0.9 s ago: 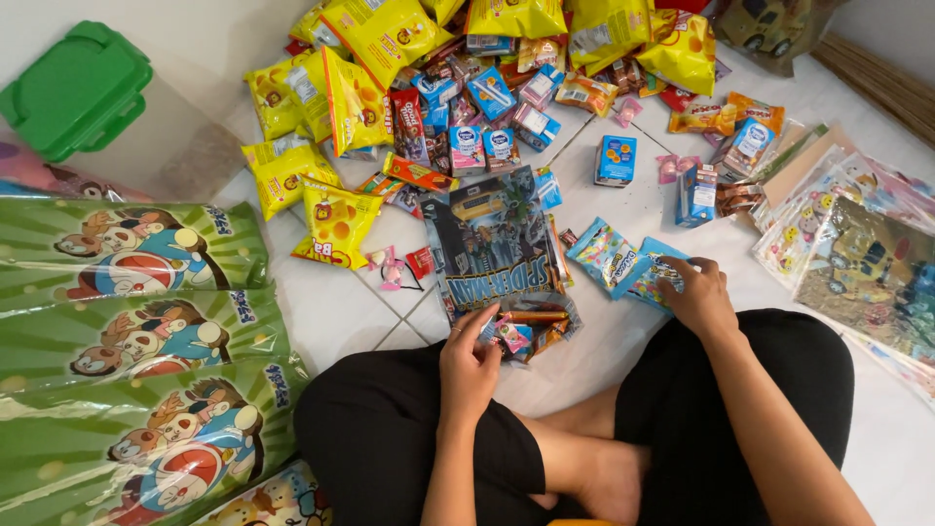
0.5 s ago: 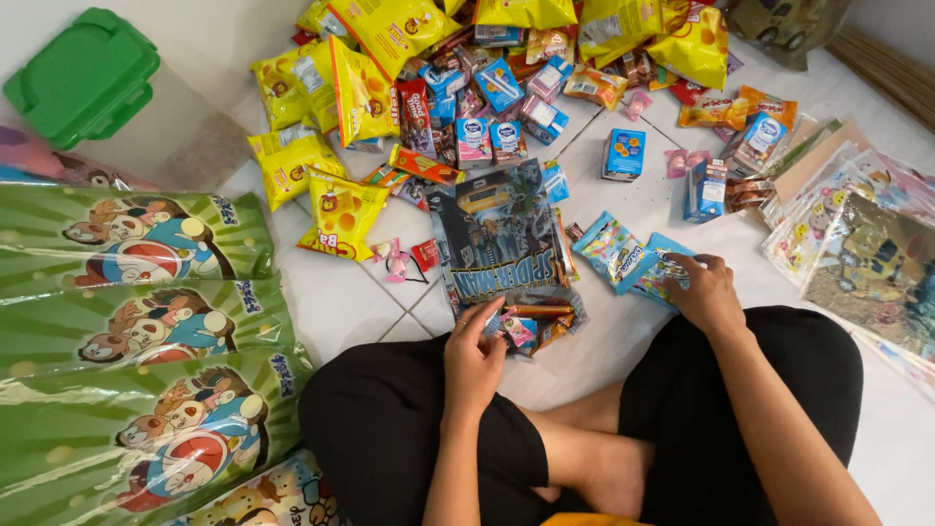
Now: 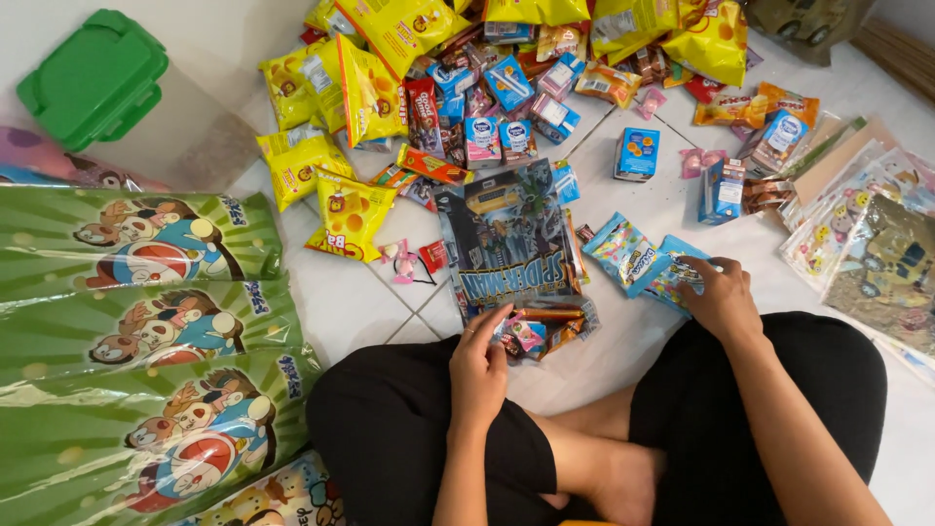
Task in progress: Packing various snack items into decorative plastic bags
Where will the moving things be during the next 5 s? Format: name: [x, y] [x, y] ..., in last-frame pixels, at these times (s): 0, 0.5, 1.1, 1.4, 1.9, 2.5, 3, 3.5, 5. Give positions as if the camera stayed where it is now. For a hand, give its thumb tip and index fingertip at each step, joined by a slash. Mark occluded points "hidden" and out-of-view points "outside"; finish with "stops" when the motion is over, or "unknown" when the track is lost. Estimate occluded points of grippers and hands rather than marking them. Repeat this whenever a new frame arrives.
long orange snack bar: [432, 167] [432, 167] [432, 167] [432, 167] [432, 167] [432, 167] [432, 167] [432, 167] [520, 249]
left hand: [495, 346]/[512, 301] [500, 350]/[512, 304] [498, 346]/[511, 306] [499, 346]/[511, 306] [499, 345]/[512, 306] [501, 343]/[512, 305] [500, 345]/[512, 305] [498, 345]/[511, 306] [521, 265]/[506, 252]
right hand: [683, 286]/[686, 258] [682, 286]/[683, 257] [680, 286]/[682, 257] [677, 286]/[682, 256] [679, 286]/[682, 256] [679, 286]/[682, 257] [676, 287]/[681, 256] [677, 287]/[680, 258] [577, 320]/[562, 287]

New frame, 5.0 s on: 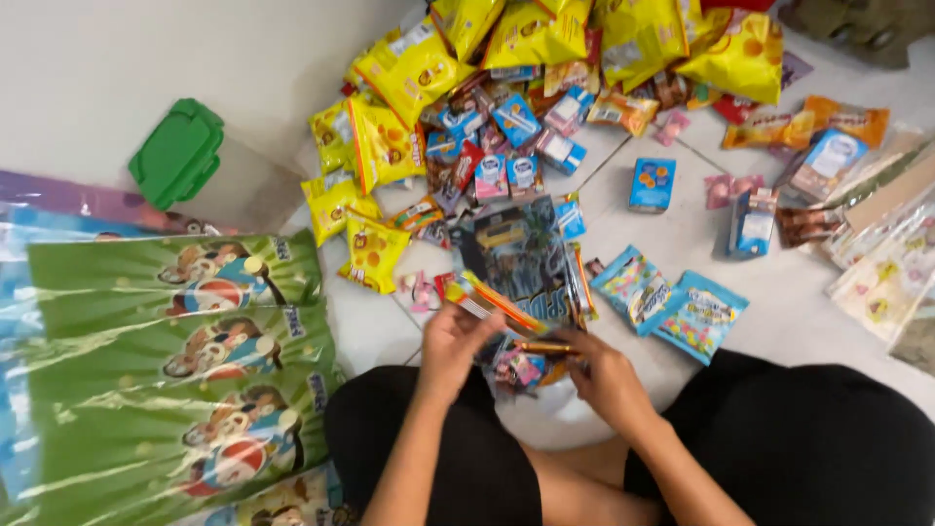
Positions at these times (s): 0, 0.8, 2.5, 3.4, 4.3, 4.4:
Spider-Man plastic gift bag: [519, 285] [525, 312] [534, 291] [507, 294] [518, 329] [506, 352]
long orange snack bar: [497, 304] [545, 385] hidden hidden hidden hidden
yellow snack packet: [374, 251] [374, 251] [394, 252] [537, 345] [515, 386] [515, 373]
left hand: [501, 318]/[492, 304] [468, 359]/[462, 332] [404, 267]/[374, 261] [539, 371]/[511, 328] [447, 402]/[453, 399] [429, 412]/[424, 409]
right hand: [572, 370]/[558, 335] [578, 391]/[563, 345] [598, 376]/[594, 336] [579, 381]/[581, 353] [562, 392]/[545, 341] [565, 389]/[546, 342]

